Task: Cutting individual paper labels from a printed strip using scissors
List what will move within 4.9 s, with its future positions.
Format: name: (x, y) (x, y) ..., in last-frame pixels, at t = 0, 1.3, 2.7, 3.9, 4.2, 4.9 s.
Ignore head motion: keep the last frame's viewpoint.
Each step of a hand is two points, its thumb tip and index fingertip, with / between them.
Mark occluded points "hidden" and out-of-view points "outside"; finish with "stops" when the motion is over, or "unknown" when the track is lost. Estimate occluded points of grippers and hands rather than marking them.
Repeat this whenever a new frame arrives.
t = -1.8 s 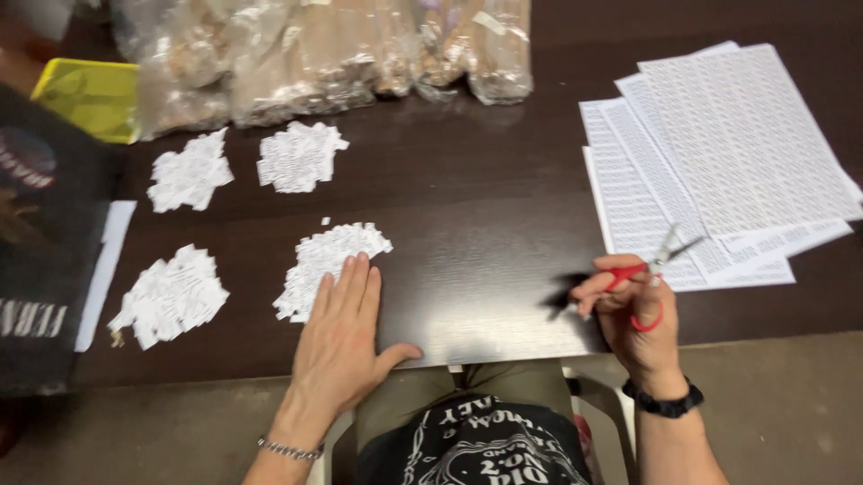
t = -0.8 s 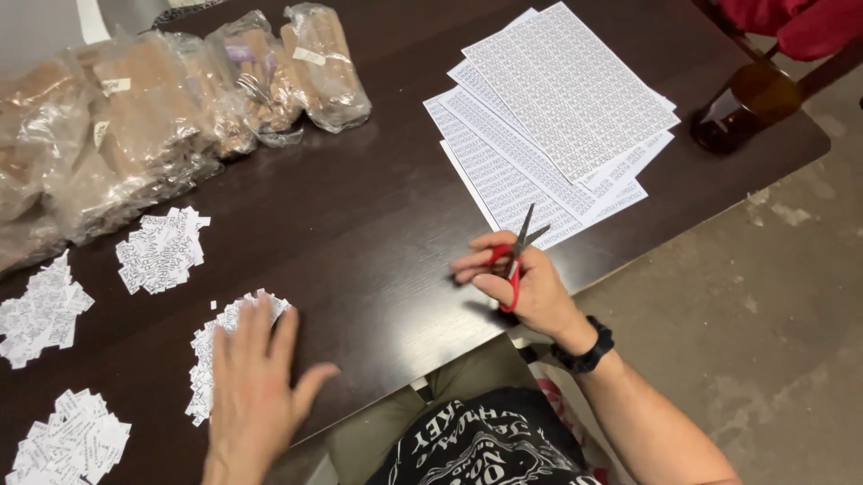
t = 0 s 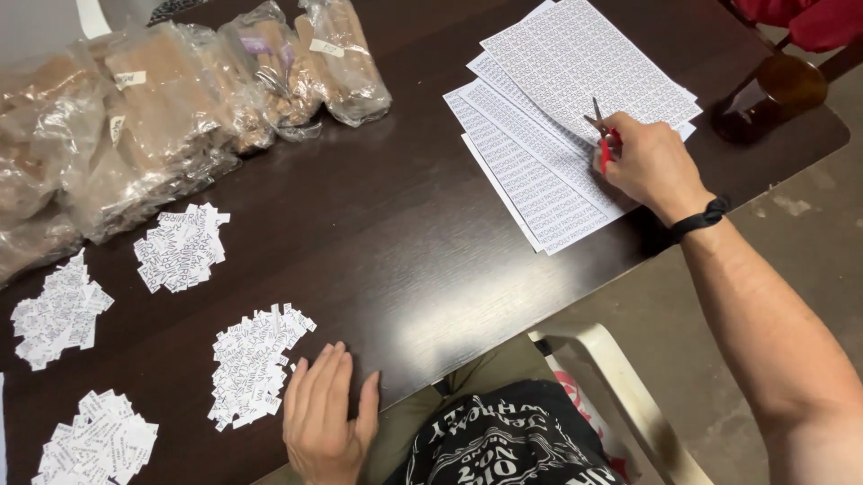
red-handled scissors: (604, 136) (485, 341) (393, 384) (408, 288) (401, 336) (372, 378)
printed paper strip: hidden (449, 281) (277, 401) (299, 383) (264, 383) (306, 381)
left hand: (374, 371)/(350, 359) (458, 354)/(452, 345) (304, 368)/(324, 366) (314, 369)/(328, 384) (263, 377)/(285, 380) (304, 375)/(323, 374)
right hand: (607, 152)/(605, 134) (467, 357)/(447, 333) (382, 448)/(376, 413) (365, 326)/(375, 301) (373, 352)/(371, 351) (356, 435)/(360, 418)

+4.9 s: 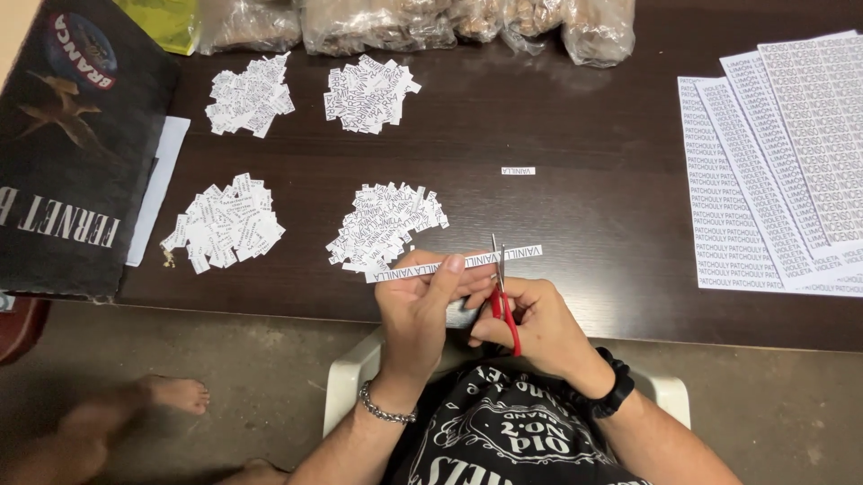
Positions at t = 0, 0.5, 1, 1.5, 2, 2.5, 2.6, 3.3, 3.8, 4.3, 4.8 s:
red-handled scissors: (500, 296) (506, 290) (576, 245) (493, 293) (493, 290) (551, 249) (557, 250) (490, 296) (490, 290) (639, 316) (654, 302)
printed paper strip: (453, 264) (427, 264) (452, 261) (461, 255) (463, 254) (453, 269) (459, 266) (477, 251) (453, 250) (422, 240) (422, 240)
left hand: (459, 257)/(466, 267) (454, 251)/(459, 265) (460, 262)/(466, 274) (465, 254)/(473, 260) (469, 253)/(476, 259) (479, 263)/(484, 270) (474, 264)/(479, 266) (471, 253)/(479, 262) (463, 251)/(469, 256) (514, 369)/(472, 379) (463, 286)/(472, 297)
right hand: (464, 334)/(469, 323) (467, 317)/(471, 310) (517, 258)/(528, 241) (459, 332)/(459, 318) (457, 325)/(460, 314) (494, 268)/(508, 242) (498, 261)/(512, 239) (448, 328)/(459, 322) (457, 320)/(462, 320) (667, 349)/(595, 351) (657, 318)/(599, 317)

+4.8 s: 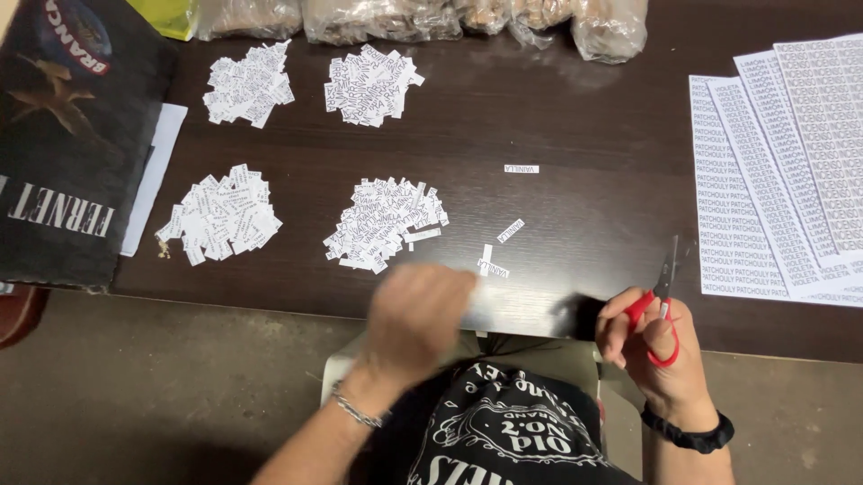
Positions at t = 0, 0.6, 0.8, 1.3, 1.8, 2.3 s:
red-handled scissors: (659, 304) (617, 298) (608, 296) (532, 278) (522, 278) (533, 271)
small cut paper label: (495, 269) (495, 269) (495, 269) (456, 284) (465, 281) (438, 276)
left hand: (464, 283)/(473, 294) (438, 235)/(453, 222) (470, 331)/(461, 289) (458, 283)/(423, 265) (464, 278)/(435, 265) (454, 276)/(457, 279)
right hand: (662, 321)/(602, 318) (614, 320)/(566, 313) (600, 316)/(558, 310) (479, 311)/(485, 278) (470, 301)/(484, 265) (478, 294)/(491, 260)

